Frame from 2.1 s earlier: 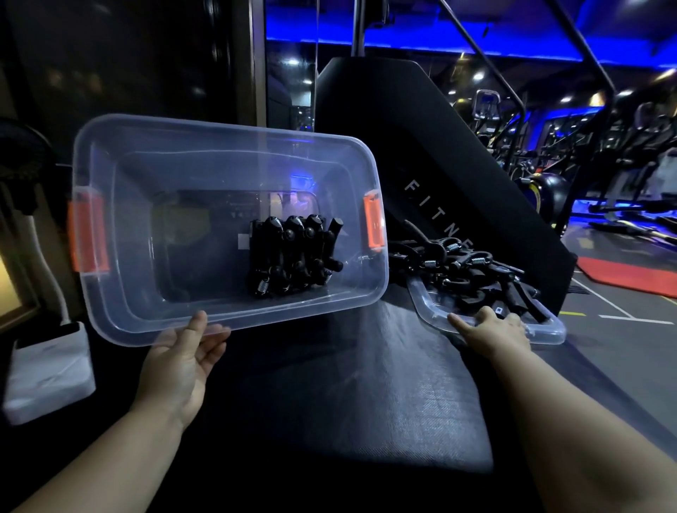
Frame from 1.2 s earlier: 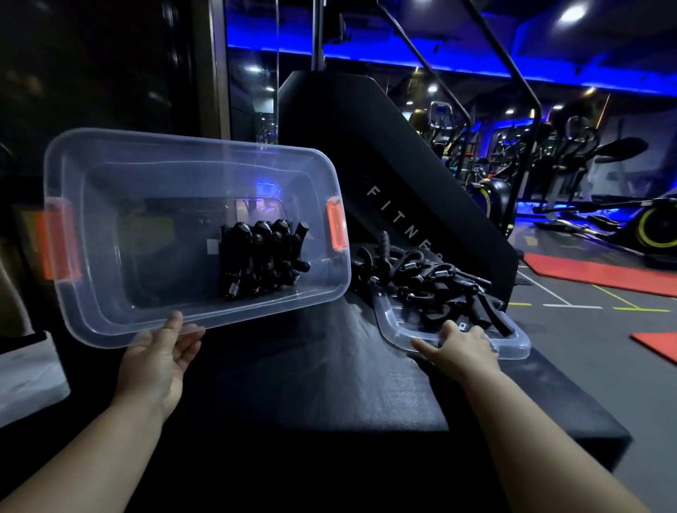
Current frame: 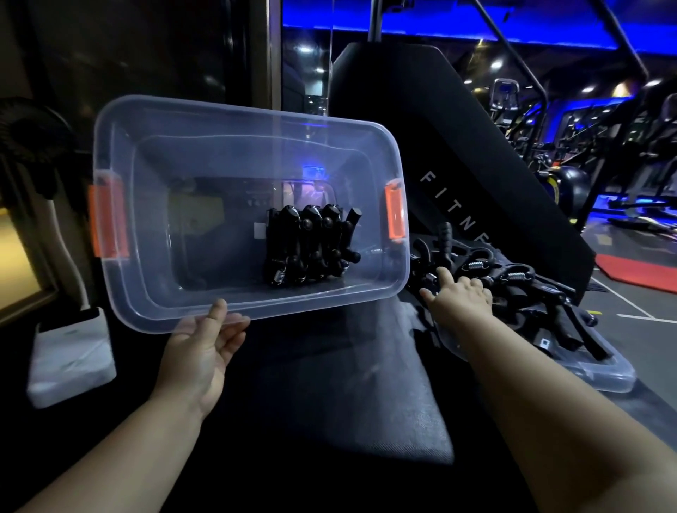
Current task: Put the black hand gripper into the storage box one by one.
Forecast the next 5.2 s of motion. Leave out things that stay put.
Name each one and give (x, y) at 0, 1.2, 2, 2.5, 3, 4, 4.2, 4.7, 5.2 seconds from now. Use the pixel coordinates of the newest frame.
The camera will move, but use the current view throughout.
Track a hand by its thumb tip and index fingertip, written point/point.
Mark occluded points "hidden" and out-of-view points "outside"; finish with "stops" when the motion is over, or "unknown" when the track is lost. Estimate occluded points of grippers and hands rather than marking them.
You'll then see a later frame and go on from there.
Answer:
black hand gripper: hidden (446, 275) (424, 297) (375, 259) (285, 240) (265, 246) stops
right hand: (423, 287)/(441, 272) (464, 278)/(470, 264) (425, 302)/(431, 243) (373, 264)/(384, 201) (279, 243)/(293, 190) (256, 239)/(270, 209) (257, 241)/(259, 206) (254, 253)/(258, 206) (252, 246)/(262, 204)

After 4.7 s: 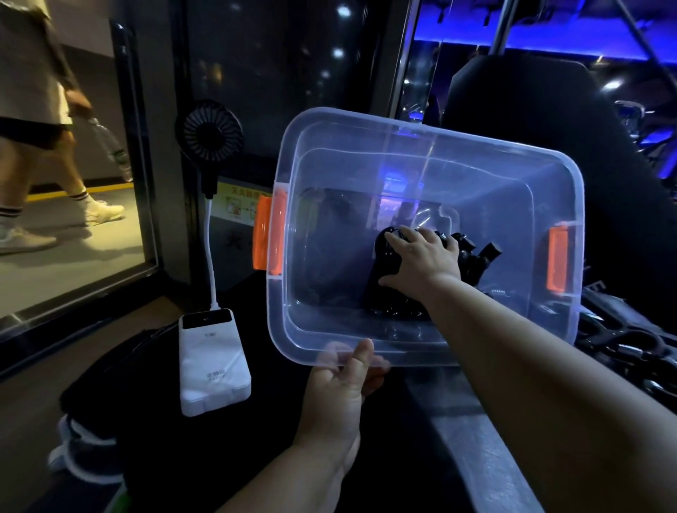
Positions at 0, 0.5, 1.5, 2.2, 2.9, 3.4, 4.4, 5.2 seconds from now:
black hand gripper: hidden hidden hidden hidden (639, 359) (658, 357) (617, 378) (620, 412)
right hand: (378, 277)/(388, 227) (381, 270)/(394, 226) (593, 347)/(595, 339) (618, 356)/(647, 335) (605, 363)/(636, 368) (624, 377)/(647, 371) (656, 344)/(654, 350) outside/(641, 382)

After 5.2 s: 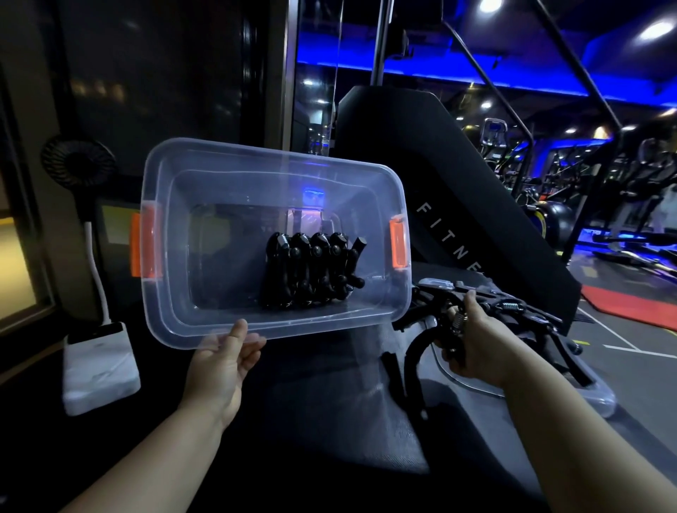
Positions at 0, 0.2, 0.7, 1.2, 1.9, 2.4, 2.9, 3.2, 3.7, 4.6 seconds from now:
black hand gripper: (434, 344) (433, 345) (419, 330) (359, 294) (269, 277) (262, 278) stops
right hand: (465, 289)/(443, 320) (452, 298)/(444, 327) (390, 342)/(412, 337) (329, 338)/(345, 290) (270, 298)/(263, 274) (266, 291)/(258, 269) (267, 291)/(259, 268) (262, 292)/(256, 267) (267, 286)/(254, 266) (361, 278)/(367, 277)

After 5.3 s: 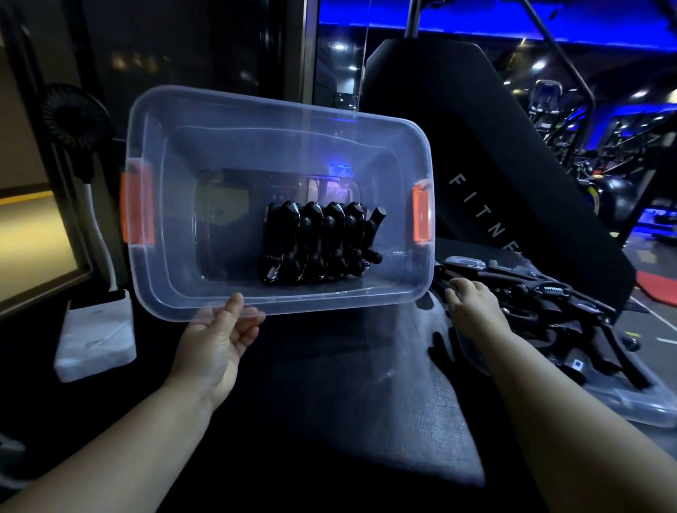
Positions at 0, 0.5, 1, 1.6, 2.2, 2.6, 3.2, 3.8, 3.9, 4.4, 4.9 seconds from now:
black hand gripper: hidden hidden (448, 284) (446, 285) (449, 303) (447, 317) (447, 353) (427, 377) (421, 384) (411, 388) (410, 347)
right hand: (448, 289)/(450, 282) (443, 284)/(448, 271) (452, 290)/(444, 273) (449, 287)/(445, 282) (462, 320)/(459, 318) (464, 335)/(461, 327) (483, 389)/(475, 368) (491, 422)/(469, 381) (485, 424)/(461, 387) (407, 399)/(411, 366) (401, 356)/(383, 313)

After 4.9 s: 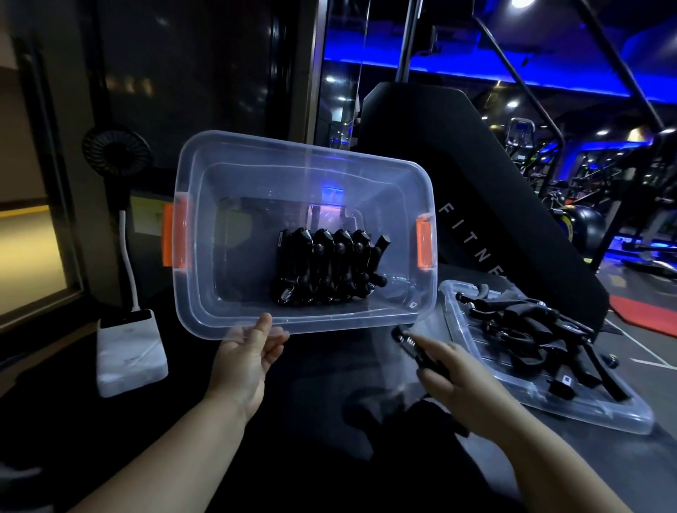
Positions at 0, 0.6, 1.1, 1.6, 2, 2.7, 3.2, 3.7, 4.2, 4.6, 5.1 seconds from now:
black hand gripper: (425, 362) (408, 343) (381, 328) (311, 242) (275, 266) stops
right hand: (415, 371)/(398, 331) (411, 329)/(398, 330) (393, 334)/(379, 307) (300, 246)/(297, 233) (261, 258)/(265, 238) (282, 254)/(296, 244) (280, 254)/(295, 241) (305, 252)/(321, 247) (387, 283)/(396, 285) (470, 324)/(487, 315) (509, 346)/(536, 338)

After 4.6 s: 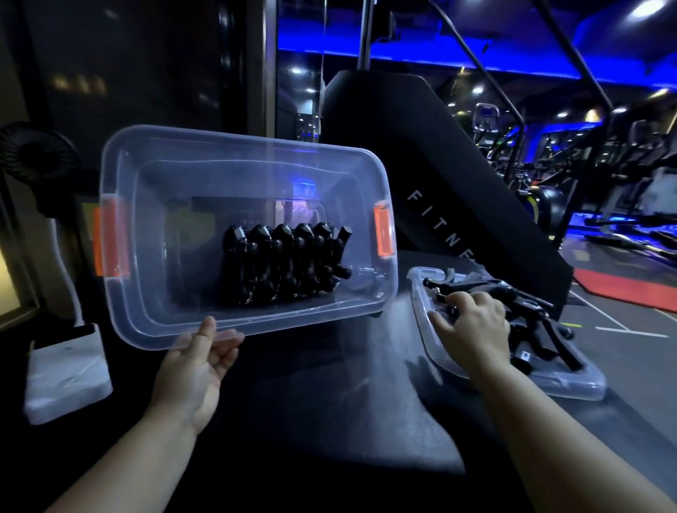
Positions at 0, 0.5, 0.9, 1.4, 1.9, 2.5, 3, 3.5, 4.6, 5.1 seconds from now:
black hand gripper: hidden (481, 327) (481, 327) (473, 334) (456, 336) (430, 349) (439, 351) (432, 351) (390, 320) (382, 314)
right hand: (432, 310)/(449, 299) (472, 328)/(498, 318) (468, 330)/(482, 315) (449, 336)/(465, 333) (432, 341)/(456, 337) (406, 360)/(423, 352) (460, 328)/(494, 339) (441, 337)/(477, 338) (396, 296)/(400, 286) (393, 313)/(389, 293)

